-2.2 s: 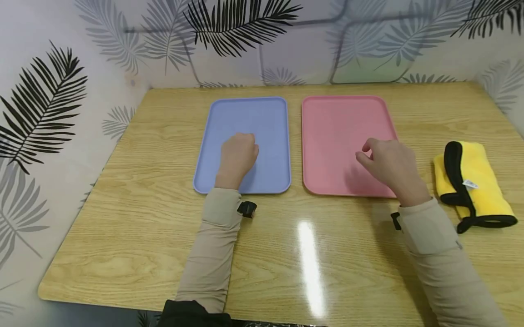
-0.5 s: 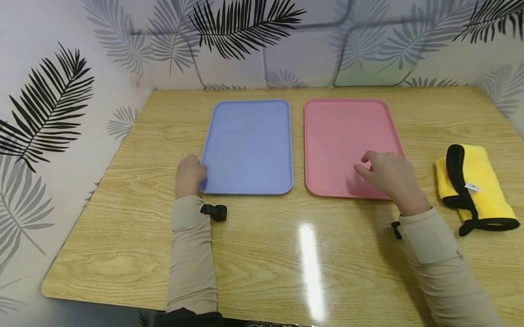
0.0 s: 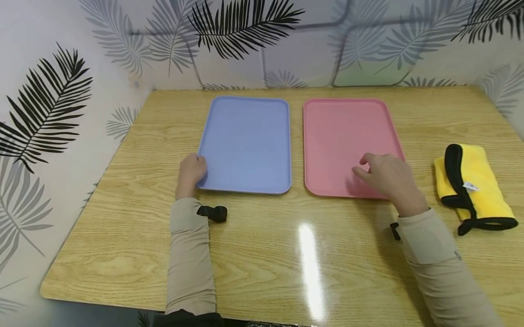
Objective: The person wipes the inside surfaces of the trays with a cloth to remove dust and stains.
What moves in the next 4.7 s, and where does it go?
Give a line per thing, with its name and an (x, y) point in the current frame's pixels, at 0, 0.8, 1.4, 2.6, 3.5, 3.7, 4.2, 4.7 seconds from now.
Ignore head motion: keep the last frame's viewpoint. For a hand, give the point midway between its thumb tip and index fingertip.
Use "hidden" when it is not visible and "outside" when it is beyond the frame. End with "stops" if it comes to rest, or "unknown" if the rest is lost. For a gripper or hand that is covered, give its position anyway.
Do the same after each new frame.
blue plastic tray: (246, 144) (249, 141) (266, 134) (300, 138) (311, 140) (312, 140) (314, 140) (315, 144)
yellow cloth with black trim: (473, 187) (473, 187) (473, 187) (473, 187) (473, 187) (470, 181) (443, 144) (369, 112)
left hand: (207, 163) (213, 155) (229, 158) (258, 164) (266, 166) (267, 167) (268, 166) (270, 170)
right hand: (351, 167) (352, 170) (356, 171) (452, 171) (444, 176) (444, 177) (424, 141) (360, 113)

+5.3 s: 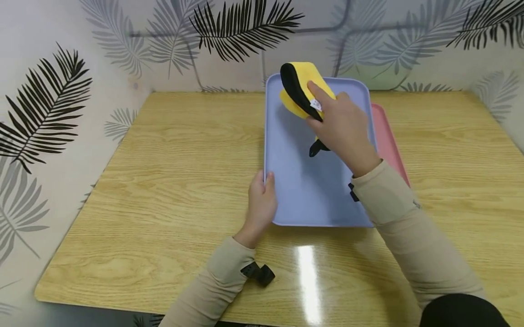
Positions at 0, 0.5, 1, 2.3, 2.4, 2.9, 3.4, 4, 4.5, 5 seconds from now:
yellow cloth with black trim: (314, 101) (305, 90) (311, 90) (357, 100) (354, 99) (317, 100) (306, 103) (333, 103) (363, 109) (357, 107)
right hand: (308, 106) (299, 98) (303, 99) (342, 109) (340, 108) (307, 107) (296, 112) (323, 110) (349, 116) (342, 114)

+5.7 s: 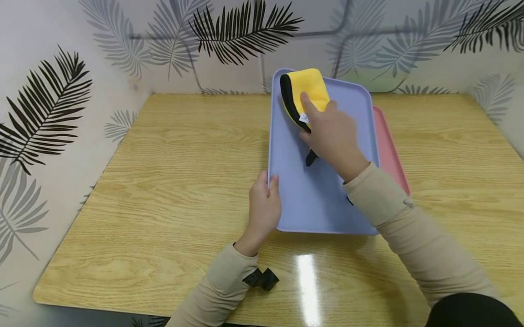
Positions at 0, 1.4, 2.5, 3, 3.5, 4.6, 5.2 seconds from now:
blue plastic tray: (324, 151) (319, 147) (319, 147) (321, 148) (319, 147) (313, 145) (321, 149)
yellow cloth with black trim: (310, 109) (354, 107) (313, 113) (298, 116) (317, 114) (349, 117) (316, 120)
left hand: (279, 174) (272, 172) (275, 173) (275, 174) (273, 172) (268, 170) (275, 173)
right hand: (299, 118) (341, 115) (303, 120) (289, 126) (307, 122) (335, 122) (304, 127)

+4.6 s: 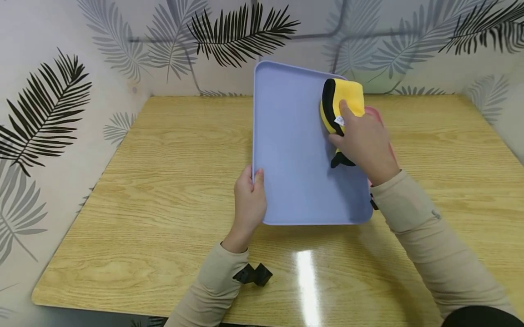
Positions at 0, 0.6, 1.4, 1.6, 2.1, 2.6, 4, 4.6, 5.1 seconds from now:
yellow cloth with black trim: (346, 117) (313, 120) (302, 122) (311, 121) (342, 124) (345, 126) (284, 142) (324, 132) (344, 134)
right hand: (331, 123) (301, 128) (293, 132) (302, 129) (329, 130) (332, 138) (281, 158) (316, 145) (333, 147)

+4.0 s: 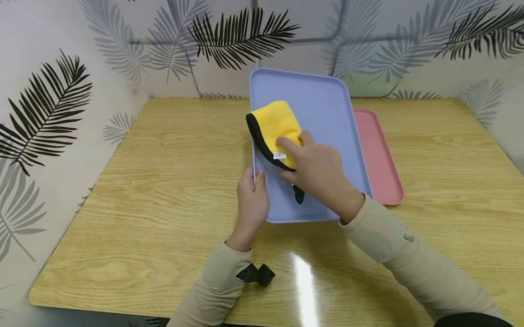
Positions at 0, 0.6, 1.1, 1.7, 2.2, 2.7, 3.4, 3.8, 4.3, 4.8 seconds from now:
blue plastic tray: (308, 144) (302, 142) (301, 143) (303, 143) (310, 144) (307, 144) (298, 141) (297, 141) (306, 143) (298, 139)
yellow cloth with black trim: (283, 144) (323, 134) (343, 136) (303, 140) (282, 144) (318, 144) (342, 149) (312, 148) (278, 156) (299, 151)
left hand: (266, 171) (260, 167) (259, 167) (261, 168) (263, 170) (261, 170) (254, 170) (255, 171) (262, 163) (255, 168)
right hand: (281, 159) (315, 147) (331, 148) (297, 154) (277, 162) (310, 158) (328, 159) (303, 161) (273, 173) (293, 166)

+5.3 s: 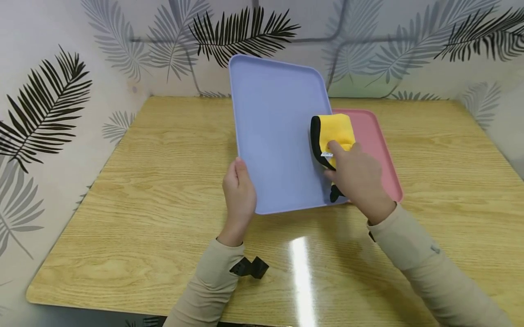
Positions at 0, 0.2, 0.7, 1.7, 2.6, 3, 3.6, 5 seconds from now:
blue plastic tray: (287, 135) (286, 136) (286, 133) (281, 131) (276, 129) (282, 129) (277, 126) (275, 126)
yellow cloth with black trim: (337, 150) (334, 151) (292, 155) (304, 157) (306, 158) (267, 170) (302, 160) (264, 178)
right hand: (324, 163) (321, 163) (285, 170) (298, 171) (299, 173) (265, 186) (296, 175) (263, 193)

